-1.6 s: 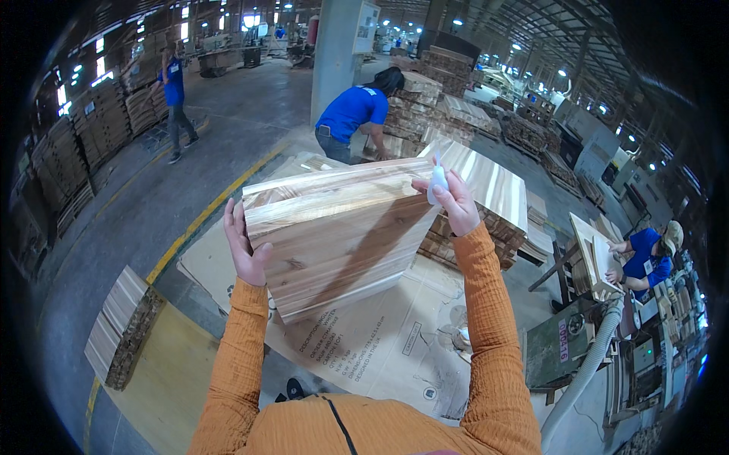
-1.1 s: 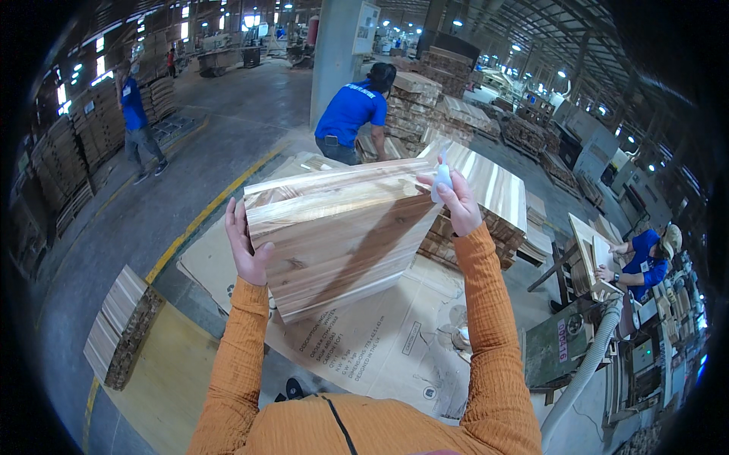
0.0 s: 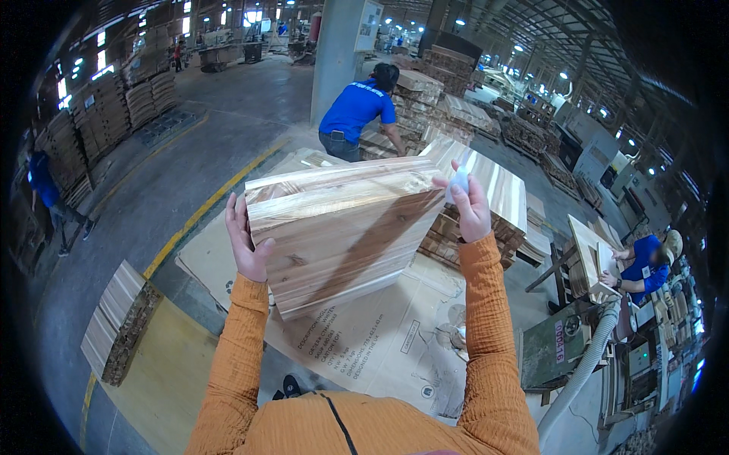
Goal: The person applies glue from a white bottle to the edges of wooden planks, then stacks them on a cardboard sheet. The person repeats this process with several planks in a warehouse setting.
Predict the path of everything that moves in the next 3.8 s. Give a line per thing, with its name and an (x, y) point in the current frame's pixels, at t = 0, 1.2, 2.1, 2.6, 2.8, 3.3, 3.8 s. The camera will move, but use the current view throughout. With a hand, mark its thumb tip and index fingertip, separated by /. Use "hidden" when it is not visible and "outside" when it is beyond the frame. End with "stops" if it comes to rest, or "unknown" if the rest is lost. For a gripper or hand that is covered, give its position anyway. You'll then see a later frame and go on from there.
right hand: (452, 188)/(446, 174) (468, 182)/(468, 188) stops

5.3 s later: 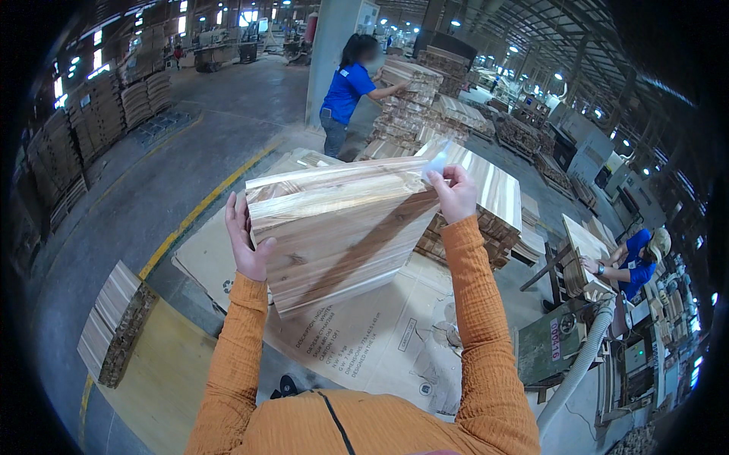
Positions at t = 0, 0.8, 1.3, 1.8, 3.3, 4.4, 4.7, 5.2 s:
white glue bottle: (434, 169) (434, 167) (444, 168) (417, 170) (459, 176) (460, 186) stops
right hand: (430, 173)/(436, 176) (428, 177)/(437, 178) (438, 175)/(447, 176) (419, 179)/(427, 178) (457, 179)/(461, 180) (462, 182)/(464, 185) stops

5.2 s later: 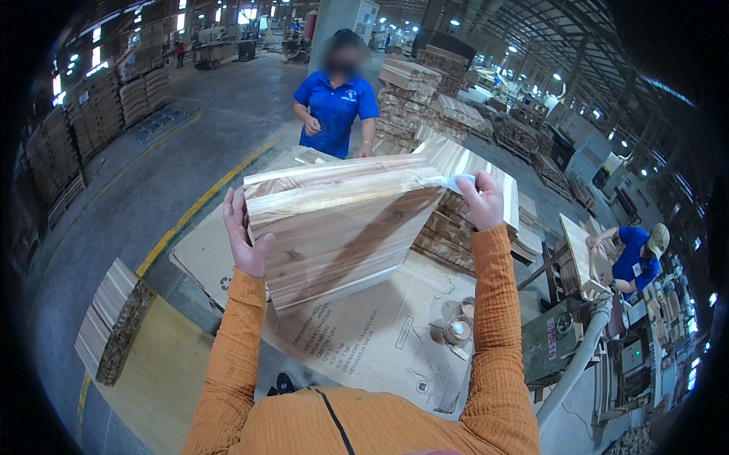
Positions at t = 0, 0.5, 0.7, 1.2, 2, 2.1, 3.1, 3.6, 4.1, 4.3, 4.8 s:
bundle of knotty wooden panels: (339, 226) (339, 226) (338, 227) (339, 226) (340, 230) (339, 230) (324, 223) (346, 246) (364, 280) (370, 285) (361, 318)
white glue bottle: (457, 183) (456, 182) (459, 185) (458, 184) (458, 192) (460, 194) (458, 356) (446, 368) (446, 368) (446, 368) hidden
left hand: (272, 234)/(229, 190) (273, 234)/(229, 190) (272, 234)/(229, 190) (271, 234)/(230, 190) (271, 239)/(230, 194) (272, 239)/(230, 193) (255, 238)/(232, 193) (234, 290)/(231, 234) (232, 299)/(242, 273) (237, 295)/(247, 273) (267, 292)/(272, 285)
right hand: (459, 179)/(461, 183) (458, 178)/(459, 183) (460, 180)/(461, 184) (459, 178)/(460, 183) (461, 186)/(460, 191) (464, 189)/(463, 194) (448, 361)/(454, 359) (498, 311)/(493, 304) (439, 232)/(420, 235) (440, 239)/(421, 240) (450, 270)/(431, 266)

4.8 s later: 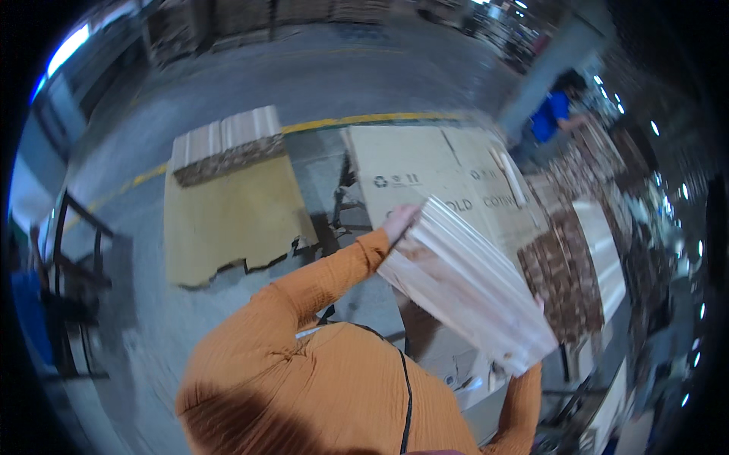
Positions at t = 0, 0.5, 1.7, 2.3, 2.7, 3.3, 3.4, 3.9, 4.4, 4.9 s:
bundle of knotty wooden panels: (467, 284) (386, 253) (254, 199) (275, 203) (267, 205) (255, 176) stops
left hand: (417, 208)/(421, 208) (329, 185)/(347, 198) (225, 213)/(227, 218) (268, 190)/(265, 191) (251, 242)/(262, 251) (234, 201)/(232, 211) (230, 211)/(224, 216) (232, 234)/(231, 237) (238, 196)/(241, 194) (397, 220)/(401, 221)
right hand: (551, 302)/(539, 290) (483, 264)/(473, 254) (296, 197)/(296, 197) (290, 234)/(293, 238) (297, 220)/(301, 233) (272, 192)/(274, 198) (265, 210)/(267, 215) (301, 261)/(306, 264) (297, 237)/(297, 246) (387, 274)/(385, 279)

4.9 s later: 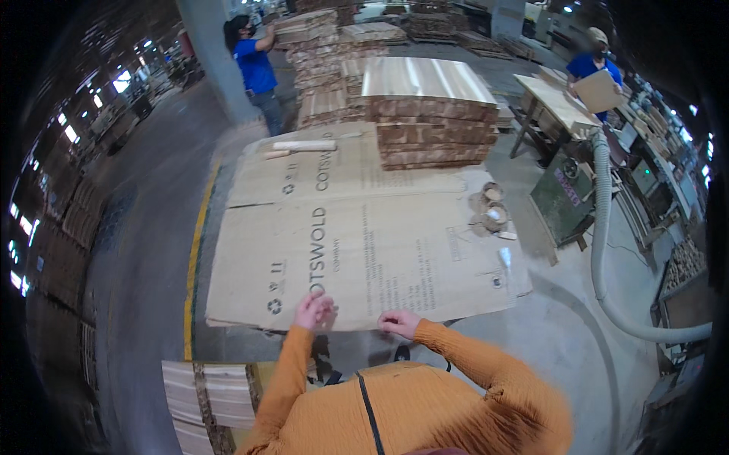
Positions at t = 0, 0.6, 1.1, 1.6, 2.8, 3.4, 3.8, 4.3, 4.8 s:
bundle of striped wooden panels: (428, 86) (428, 86) (410, 91) (402, 152) (396, 236) (379, 208) (427, 219) (431, 210) (451, 199)
small flat wooden scraper: (507, 235) (507, 235) (507, 235) (507, 235) (507, 235) (507, 235) (507, 235) (507, 235) (510, 219)
left hand: (321, 297)/(322, 290) (353, 97)/(352, 116) (380, 110)/(368, 117) (306, 159)/(326, 157) (329, 314)/(289, 284) (373, 301)/(280, 275) (369, 301)/(294, 276) (367, 307)/(284, 270) (398, 311)/(310, 276)
right hand: (379, 327)/(382, 328) (452, 236)/(450, 237) (444, 103)/(454, 126) (484, 160)/(469, 162) (455, 155)/(434, 153) (434, 137)/(416, 137) (472, 170)/(458, 172) (533, 212)/(530, 212) (509, 214)/(510, 212)

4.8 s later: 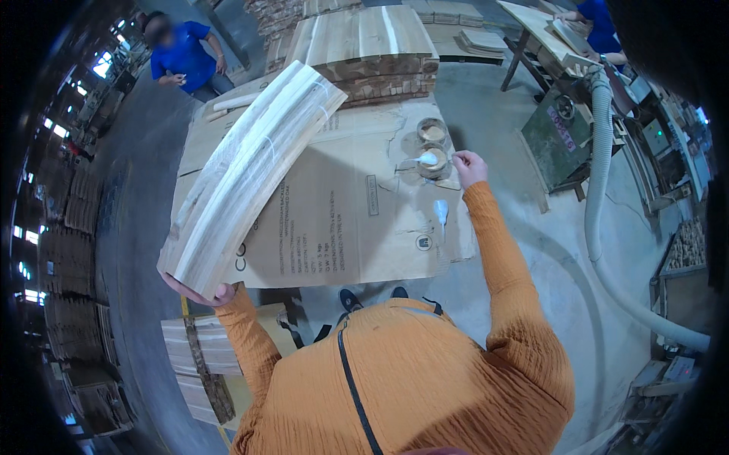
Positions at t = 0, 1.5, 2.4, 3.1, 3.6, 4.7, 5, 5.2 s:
bundle of striped wooden panels: (248, 176) (208, 176) (209, 177) (219, 174) (216, 170) (213, 169) (210, 172) (213, 176)
small flat wooden scraper: (453, 163) (290, 54) (289, 64) (307, 51) (446, 185) stops
white glue bottle: (427, 159) (427, 159) (427, 159) (427, 159) (427, 159) (430, 134) stops
left hand: (224, 292)/(163, 262) (190, 264)/(142, 258) (194, 261)/(144, 254) (196, 262)/(145, 251) (170, 268)/(135, 250) (169, 269)/(133, 251) (182, 270)/(139, 254) (198, 265)/(146, 258)
right hand: (452, 156)/(454, 154) (295, 49)/(295, 50) (291, 57)/(284, 51) (300, 43)/(304, 46) (446, 159)/(447, 156) (436, 148)/(439, 146) (441, 159)/(441, 155) (427, 142)/(428, 137)

